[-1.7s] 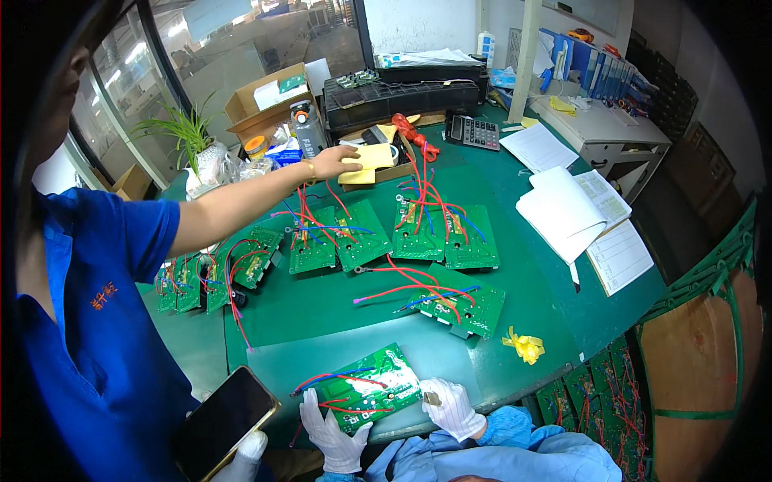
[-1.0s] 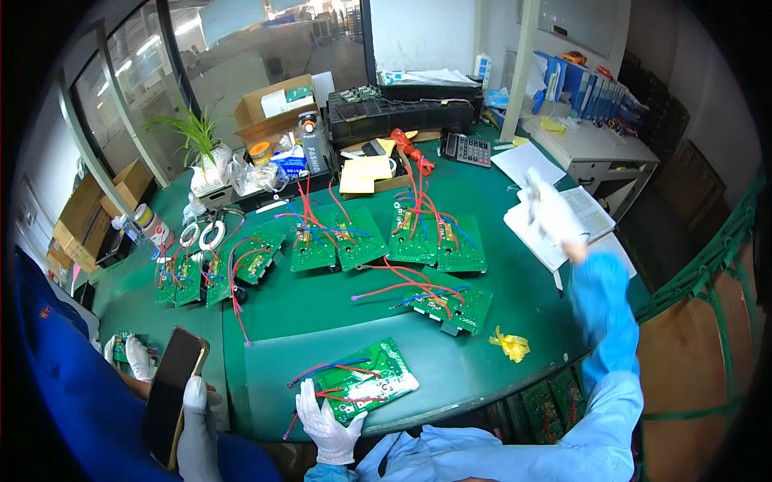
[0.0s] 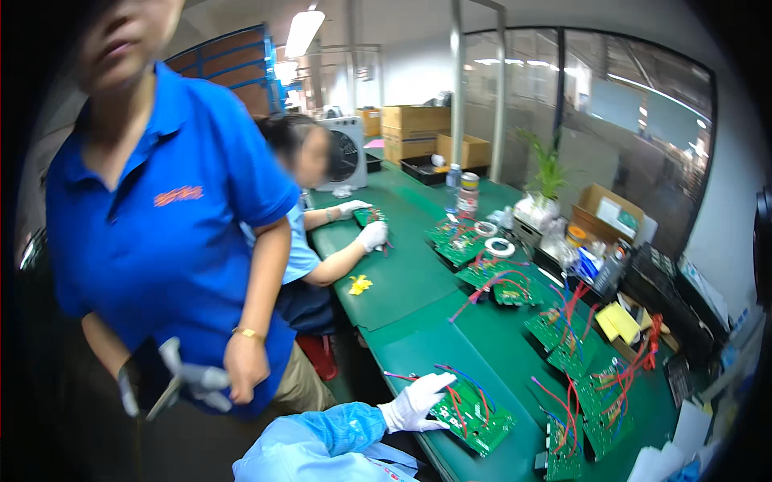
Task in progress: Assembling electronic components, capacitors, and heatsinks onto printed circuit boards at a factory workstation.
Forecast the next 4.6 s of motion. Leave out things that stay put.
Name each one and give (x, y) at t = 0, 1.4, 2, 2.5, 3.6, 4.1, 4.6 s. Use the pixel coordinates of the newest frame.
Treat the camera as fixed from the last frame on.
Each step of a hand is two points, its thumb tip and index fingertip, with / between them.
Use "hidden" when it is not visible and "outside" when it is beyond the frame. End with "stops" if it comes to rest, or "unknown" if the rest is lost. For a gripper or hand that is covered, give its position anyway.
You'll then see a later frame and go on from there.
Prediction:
green circuit board with red and blue wires: (472, 415) (469, 413) (468, 414) (469, 414) hidden (465, 414) (469, 394)
small tape-wrapped scraper blade: hidden (469, 405) (469, 409) (473, 409) (488, 396) (498, 432) (512, 428)
left hand: (448, 424)/(446, 395) (450, 426)/(459, 382) stops
right hand: (694, 437)/(703, 432) (476, 424)/(479, 398) (481, 427)/(479, 399) (479, 429)/(483, 400) (491, 413)/(497, 386) (499, 428)/(509, 409) (501, 419)/(507, 407)

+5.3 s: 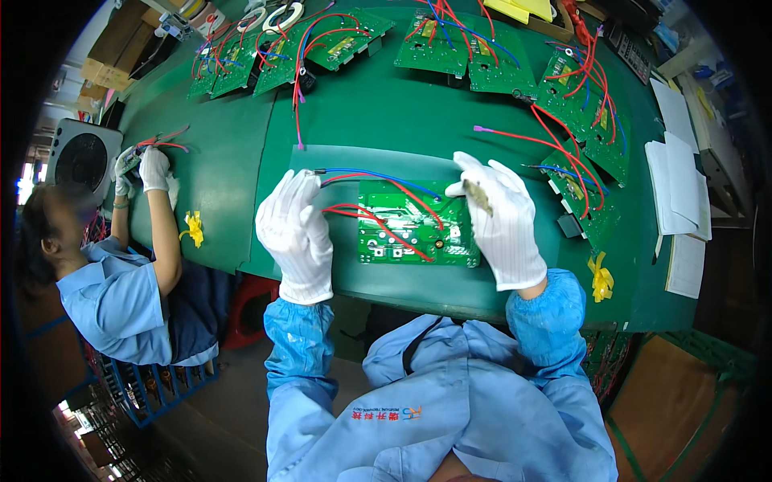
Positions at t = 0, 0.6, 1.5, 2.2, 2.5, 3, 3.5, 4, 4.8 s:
green circuit board with red and blue wires: (419, 223) (431, 262) (432, 265) (432, 266) (431, 263) (427, 263) (426, 264) (425, 265) (430, 251)
small tape-wrapped scraper blade: (476, 195) (517, 231) (472, 226) (465, 233) (464, 230) (457, 227) (460, 225) (473, 228) (476, 230)
left hand: (347, 213)/(337, 187) (391, 226)/(383, 203) (394, 221)/(385, 209) (391, 225)/(384, 204) stops
right hand: (466, 195)/(454, 171) (492, 226)/(483, 208) (493, 220)/(481, 219) (485, 227)/(470, 221) (484, 221)/(469, 215) (475, 222)/(469, 216) (482, 215)/(476, 208) (495, 218)/(486, 213) (499, 231)/(491, 219)

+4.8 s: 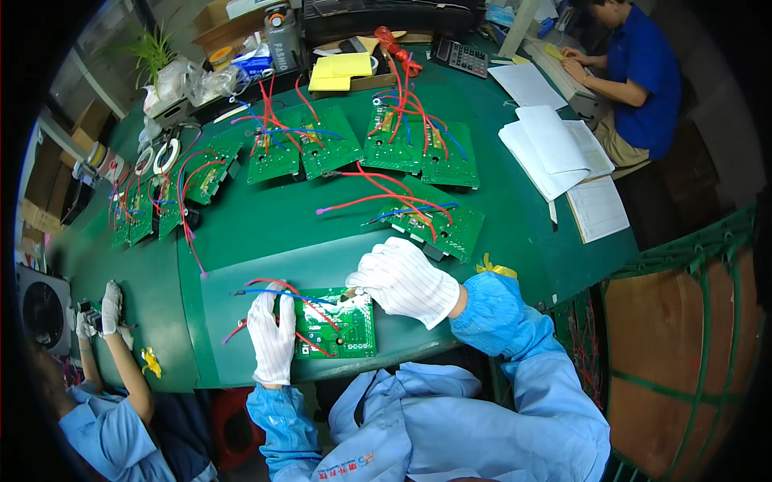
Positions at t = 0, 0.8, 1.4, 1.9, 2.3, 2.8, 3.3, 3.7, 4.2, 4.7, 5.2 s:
green circuit board with red and blue wires: (332, 323) (345, 320) (345, 308) (338, 309) (341, 308) (343, 308) (343, 308) (343, 308) (334, 311) (330, 310) (326, 311)
small tape-wrapped scraper blade: (350, 293) (366, 289) (414, 256) (413, 297) (374, 330) (370, 332) (381, 322) (380, 327) (371, 329) (361, 333) (356, 345)
left hand: (288, 305)/(283, 289) (297, 302)/(296, 284) (289, 296)/(283, 291) (265, 350)/(255, 330) (334, 352)/(293, 327) (334, 351)/(297, 326) (334, 349)/(296, 326) (334, 349)/(296, 326) (324, 349)/(292, 327) (321, 351)/(288, 329) (316, 352)/(287, 331)
right hand: (369, 286)/(358, 279) (378, 275)/(371, 272) (420, 264)/(413, 247) (398, 302)/(400, 282) (389, 330)/(375, 315) (387, 335)/(370, 319) (399, 323)/(383, 311) (398, 326)/(382, 315) (389, 331)/(379, 324) (375, 339)/(372, 327) (367, 348)/(365, 336)

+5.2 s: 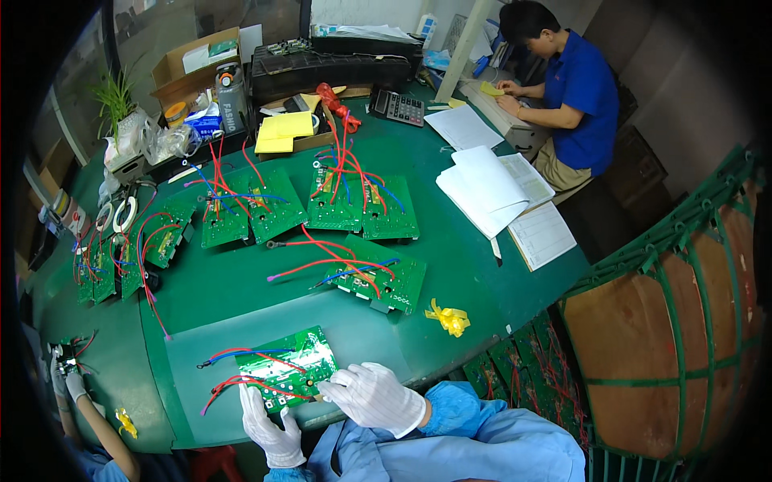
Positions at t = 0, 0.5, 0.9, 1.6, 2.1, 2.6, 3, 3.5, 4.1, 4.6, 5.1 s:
green circuit board with red and blue wires: (287, 368) (285, 371) (302, 362) (303, 362) (285, 370) (287, 367) (289, 367) stops
small tape-wrapped scraper blade: (321, 396) (314, 394) (336, 388) (333, 391) (314, 393) (317, 393) (320, 393) (334, 400) (337, 416) stops
left hand: (284, 407)/(253, 389) (281, 403)/(252, 383) (302, 401)/(266, 386) (301, 402)/(264, 384) (284, 405)/(253, 389) (283, 407)/(252, 390) (286, 405)/(254, 388) stops
right hand: (332, 399)/(328, 387) (329, 396)/(322, 387) (342, 390)/(331, 377) (338, 389)/(332, 379) (330, 395)/(323, 381) (332, 396)/(324, 380) (333, 394)/(326, 380) (325, 403)/(323, 379) (335, 414)/(321, 396) (326, 407)/(316, 392) (332, 408)/(314, 394)

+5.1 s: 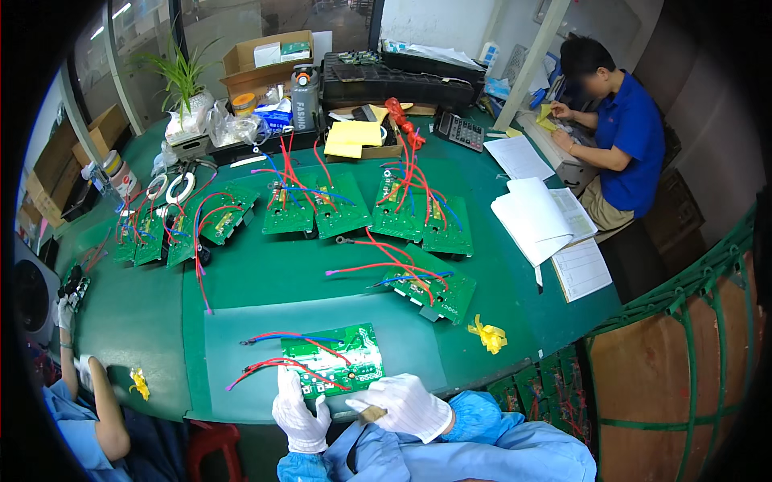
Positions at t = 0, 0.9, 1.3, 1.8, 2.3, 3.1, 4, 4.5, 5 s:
green circuit board with red and blue wires: (332, 360) (333, 362) (337, 363) (339, 362) (348, 364) (356, 367) (353, 369) (352, 369) (357, 360)
small tape-wrapped scraper blade: (372, 413) (378, 414) (424, 360) (412, 361) (418, 366) (430, 369) (424, 372) (423, 372) (421, 361)
left hand: (320, 396)/(294, 375) (321, 397)/(290, 371) (294, 393)/(278, 370) (292, 393)/(299, 379) (312, 402)/(311, 391) (313, 405)/(310, 392) (307, 403)/(306, 392) (307, 403)/(306, 390) (320, 388)/(324, 360)
right hand: (364, 406)/(351, 390) (365, 405)/(367, 402) (404, 352)/(393, 342) (393, 361)/(385, 352) (402, 352)/(391, 345) (412, 359)/(406, 348) (405, 370)/(398, 359) (404, 369)/(398, 358) (405, 355)/(394, 349)

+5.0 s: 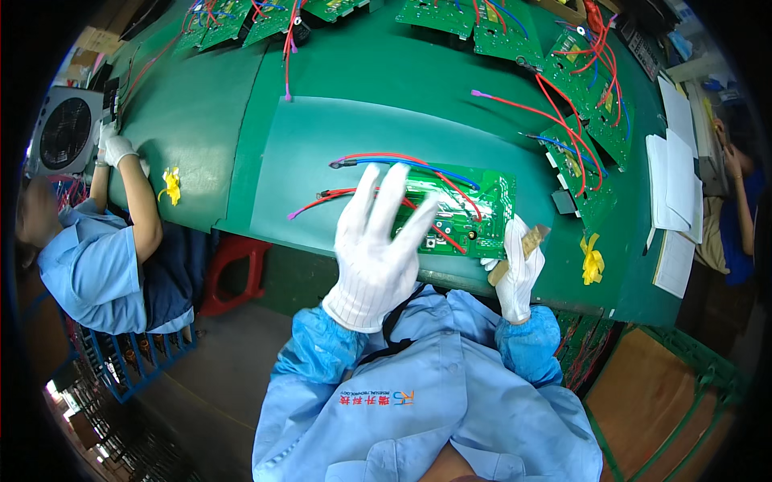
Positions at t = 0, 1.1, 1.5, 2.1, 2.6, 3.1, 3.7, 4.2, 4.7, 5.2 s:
green circuit board with red and blue wires: (456, 211) (434, 212) (435, 211) (435, 210) (441, 225) (440, 218) (449, 228) (448, 233) (412, 243) (451, 225)
small tape-wrapped scraper blade: (523, 248) (515, 243) (532, 237) (510, 241) (522, 220) (518, 213) (537, 260) (529, 270) (526, 286) (522, 302)
left hand: (405, 232)/(432, 199) (375, 274)/(374, 251) (348, 276)/(360, 247) (362, 240)/(371, 201) (374, 226)/(381, 205) (383, 219)/(380, 202) (392, 260)/(406, 238) (387, 252)/(392, 230) (468, 208)/(467, 203) (459, 252)/(497, 226)
right hand: (511, 232)/(500, 218) (492, 241)/(492, 219) (512, 223)/(513, 196) (506, 230)/(501, 192) (498, 217)/(499, 230) (496, 209)/(495, 215) (511, 246)/(510, 229) (504, 260)/(510, 239) (408, 307)/(403, 265) (500, 298)/(489, 279)

